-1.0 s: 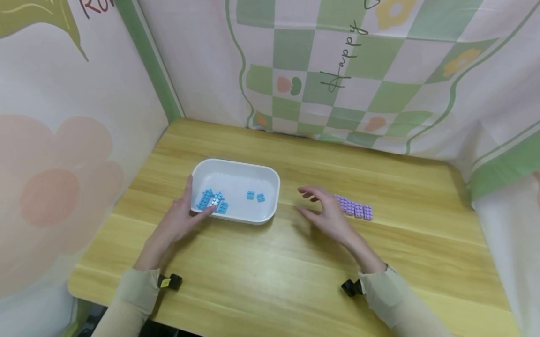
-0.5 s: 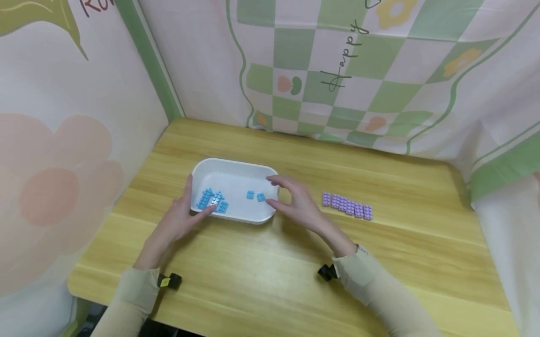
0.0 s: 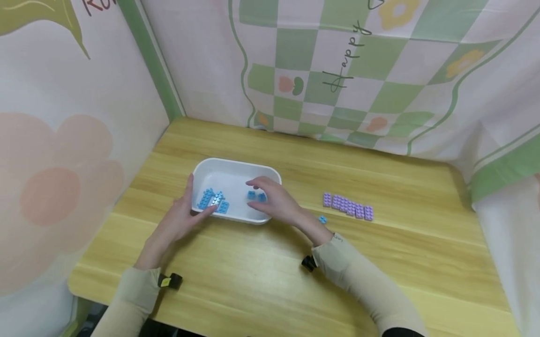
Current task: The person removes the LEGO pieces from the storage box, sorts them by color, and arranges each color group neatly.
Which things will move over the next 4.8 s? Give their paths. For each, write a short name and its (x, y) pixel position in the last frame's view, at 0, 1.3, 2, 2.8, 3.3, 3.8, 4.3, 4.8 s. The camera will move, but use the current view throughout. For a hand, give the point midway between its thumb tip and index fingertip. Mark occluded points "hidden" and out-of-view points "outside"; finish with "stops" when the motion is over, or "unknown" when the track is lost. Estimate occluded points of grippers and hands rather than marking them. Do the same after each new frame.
small blue square brick: (251, 196) (250, 195) (283, 204) (334, 219) (328, 224) stops
right hand: (259, 194) (264, 197) (296, 206) (347, 222) (340, 226) (341, 203) (317, 198) (284, 195)

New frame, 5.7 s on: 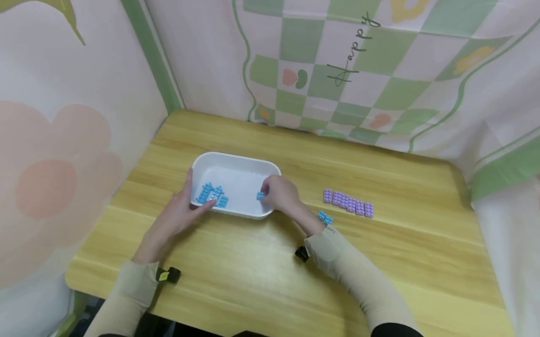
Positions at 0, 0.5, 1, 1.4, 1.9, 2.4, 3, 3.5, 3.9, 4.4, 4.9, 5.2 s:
small blue square brick: (261, 196) (260, 190) (271, 188) (288, 199) (324, 210) (341, 222) (336, 223) stops
right hand: (274, 197) (273, 190) (283, 191) (300, 200) (336, 212) (354, 223) (348, 223) (337, 208) (295, 195) (245, 192) (234, 200) (235, 201)

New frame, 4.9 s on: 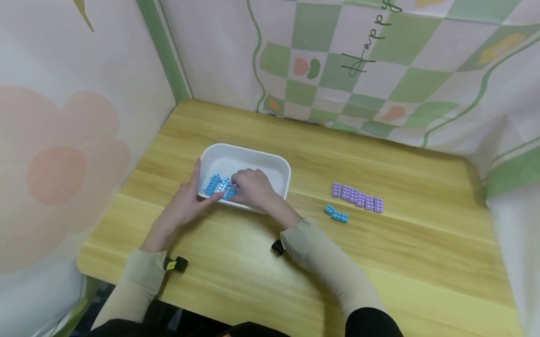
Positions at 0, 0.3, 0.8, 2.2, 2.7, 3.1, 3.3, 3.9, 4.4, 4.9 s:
blue rectangular brick: (230, 192) (232, 192) (238, 191) (289, 197) (326, 211) (349, 218) (353, 219) stops
right hand: (242, 193) (243, 194) (248, 190) (300, 199) (336, 213) (359, 220) (363, 220) (366, 221) (345, 202) (306, 191)

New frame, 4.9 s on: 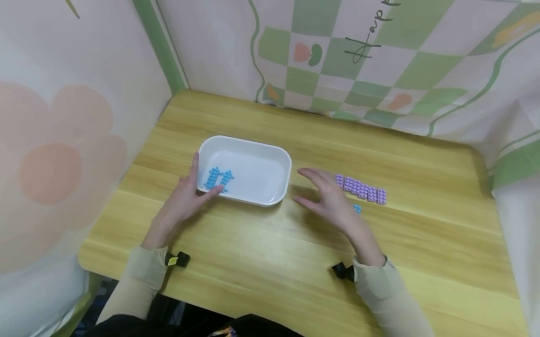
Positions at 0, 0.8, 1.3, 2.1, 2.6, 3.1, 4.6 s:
long blue brick with side pegs: (226, 179) (226, 179) (226, 179) (226, 181) (234, 185) (246, 180) (357, 215)
right hand: (308, 185) (251, 181) (239, 183) (238, 183) (246, 184) (260, 180) (369, 214)

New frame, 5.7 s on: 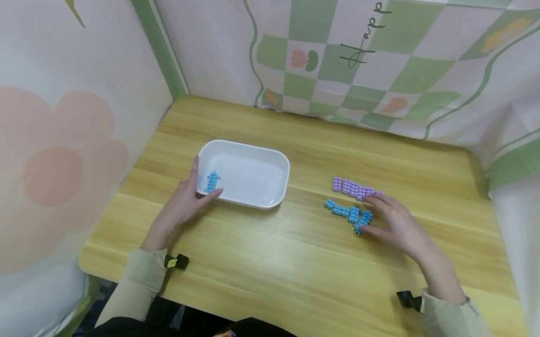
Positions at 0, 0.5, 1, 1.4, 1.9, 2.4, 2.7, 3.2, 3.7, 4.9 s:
long blue brick with side pegs: (212, 182) (212, 182) (212, 182) (212, 182) (212, 182) (212, 182) (214, 182) (226, 185) (245, 182) (329, 229)
right hand: (372, 214) (345, 187) (292, 176) (250, 178) (229, 180) (225, 183) (226, 183) (240, 186) (260, 182) (368, 206)

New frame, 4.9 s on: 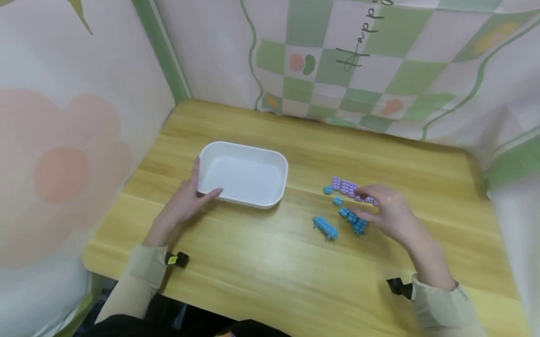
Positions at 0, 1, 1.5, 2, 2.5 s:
long blue brick with side pegs: (326, 227) (318, 255) (316, 262) (335, 258) (366, 248)
right hand: (364, 205) (328, 254) (332, 261) (351, 258) (382, 246)

